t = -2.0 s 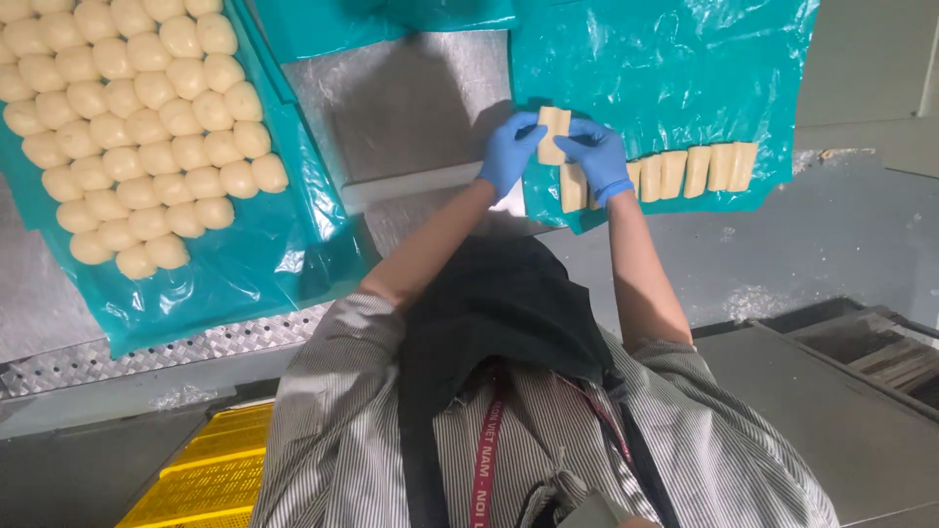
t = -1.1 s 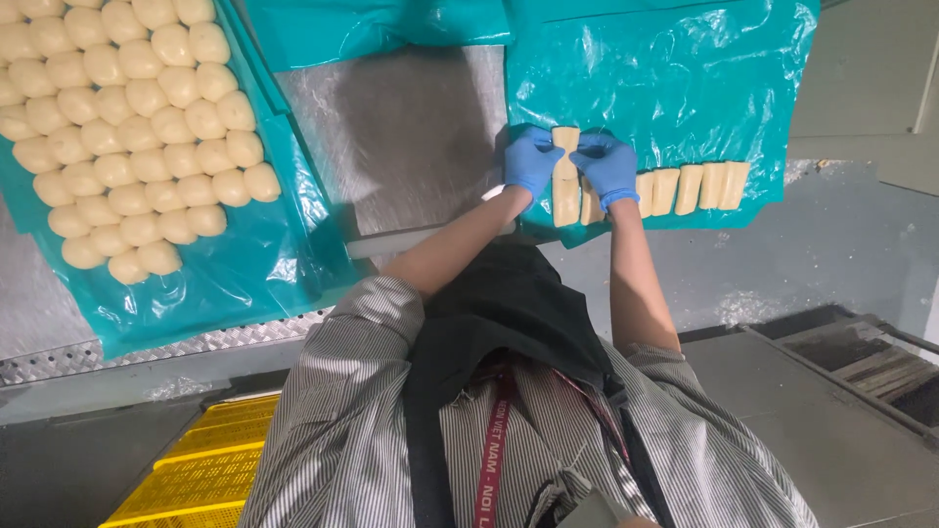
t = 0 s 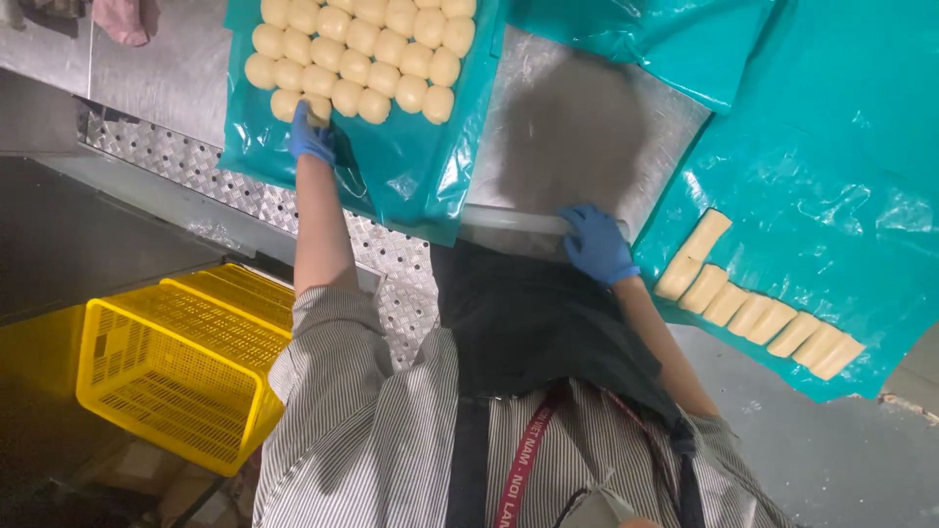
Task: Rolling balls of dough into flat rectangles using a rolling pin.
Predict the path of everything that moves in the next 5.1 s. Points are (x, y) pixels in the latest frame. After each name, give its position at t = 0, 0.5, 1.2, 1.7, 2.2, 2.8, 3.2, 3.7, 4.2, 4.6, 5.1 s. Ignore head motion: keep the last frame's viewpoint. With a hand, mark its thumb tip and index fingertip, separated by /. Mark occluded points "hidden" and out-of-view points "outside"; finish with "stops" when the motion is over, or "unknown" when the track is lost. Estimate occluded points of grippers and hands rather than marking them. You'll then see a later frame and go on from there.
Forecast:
pale dough piece: (314, 110) (519, 148) (572, 193) (565, 196) (567, 201) (571, 202) (578, 186) (576, 186) (577, 183) (576, 196) (584, 218)
white rolling pin: (540, 224) (584, 154) (651, 137) (651, 137) (630, 151) (613, 180) (637, 117) (626, 136) (608, 176) (573, 239) (623, 167)
left hand: (301, 99)/(315, 100) (517, 180)/(523, 160) (562, 203)/(568, 182) (542, 201)/(558, 181) (547, 173)/(563, 134) (549, 215)/(545, 169) (570, 111)/(555, 60) (570, 130)/(563, 83) (555, 182)/(540, 131) (524, 254)/(527, 222) (580, 154)/(571, 106)
right hand: (563, 241)/(557, 211) (598, 193)/(608, 163) (574, 211)/(582, 182) (574, 207)/(577, 184) (612, 195)/(621, 161) (585, 229)/(602, 193) (606, 150)/(624, 106) (616, 159)/(614, 141) (589, 218)/(621, 181) (578, 269)/(585, 249) (631, 166)/(642, 136)

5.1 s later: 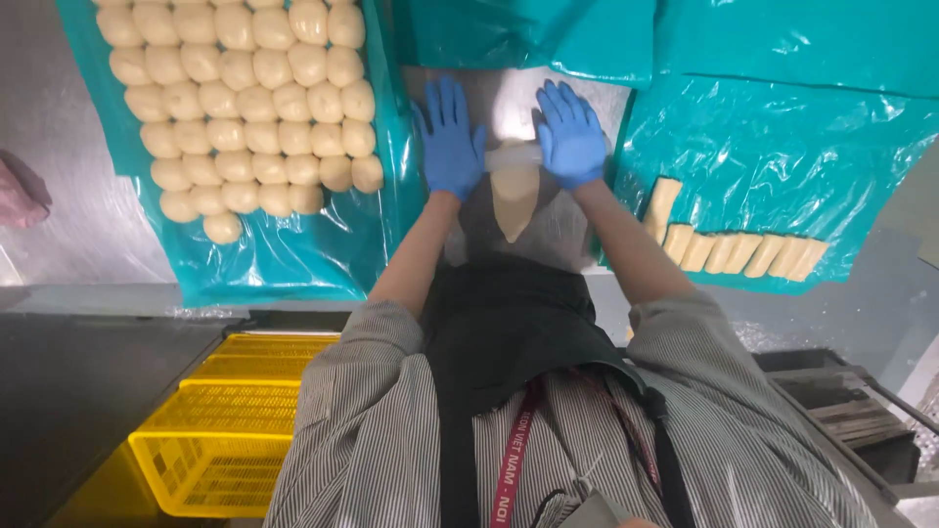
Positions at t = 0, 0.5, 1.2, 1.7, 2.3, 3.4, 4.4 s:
pale dough piece: (514, 191) (516, 186) (504, 192) (502, 190) (502, 180) (495, 180) (491, 173)
white rolling pin: (512, 157) (492, 125) stops
left hand: (484, 128)/(455, 82) (501, 166)/(504, 150) (497, 174)/(497, 139) (484, 193)/(478, 157) (498, 220)/(486, 158) (485, 192)/(462, 139) (489, 189)/(479, 167)
right hand: (540, 126)/(540, 90) (533, 132)/(541, 140) (510, 174)/(510, 134) (515, 207)/(521, 166) (504, 219)/(505, 162) (503, 195)/(502, 149) (494, 184)/(494, 163)

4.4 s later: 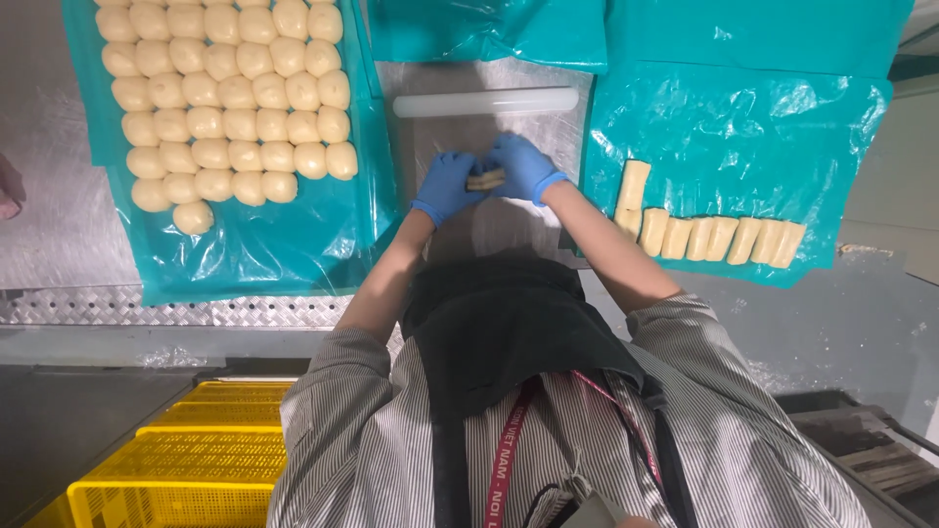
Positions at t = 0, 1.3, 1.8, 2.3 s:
pale dough piece: (486, 179) (552, 185) (672, 174) (650, 177)
white rolling pin: (486, 103) (486, 103) (514, 243) (501, 243)
left hand: (485, 192)/(475, 171) (550, 179)/(544, 173) (514, 239)/(512, 206) (493, 260)/(499, 232)
right hand: (489, 185)/(489, 166) (558, 192)/(557, 170) (670, 175)/(680, 160) (648, 177)/(664, 167)

